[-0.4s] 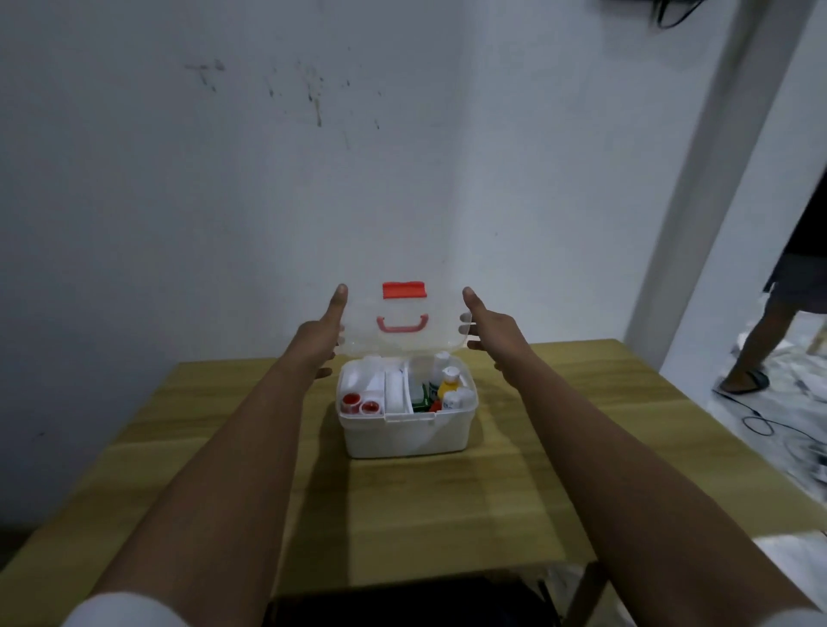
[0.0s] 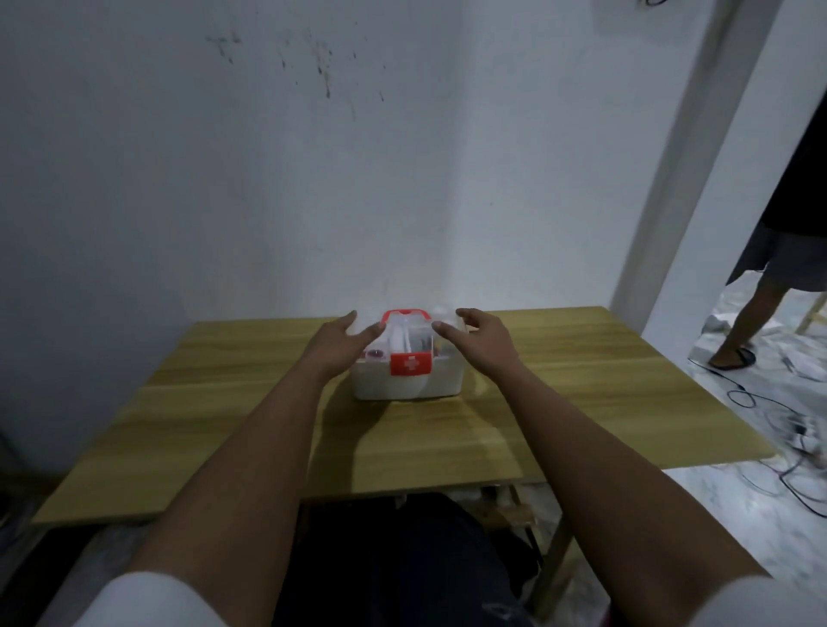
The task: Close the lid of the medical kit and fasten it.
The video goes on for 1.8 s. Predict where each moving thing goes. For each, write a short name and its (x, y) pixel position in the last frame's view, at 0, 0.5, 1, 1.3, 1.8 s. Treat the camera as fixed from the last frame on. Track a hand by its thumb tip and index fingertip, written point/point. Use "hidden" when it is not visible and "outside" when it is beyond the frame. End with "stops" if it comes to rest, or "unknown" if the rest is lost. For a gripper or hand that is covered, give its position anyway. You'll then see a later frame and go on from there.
white medical kit with clear lid and red latch: (408, 359) (408, 354) (412, 324) (410, 311) (410, 307)
left hand: (388, 322)/(355, 310) (394, 374)/(363, 315) (394, 346)/(365, 289) (394, 330)/(366, 278) (392, 334)/(354, 263)
right hand: (433, 325)/(457, 315) (413, 374)/(448, 316) (422, 340)/(449, 289) (422, 325)/(448, 278) (429, 331)/(469, 275)

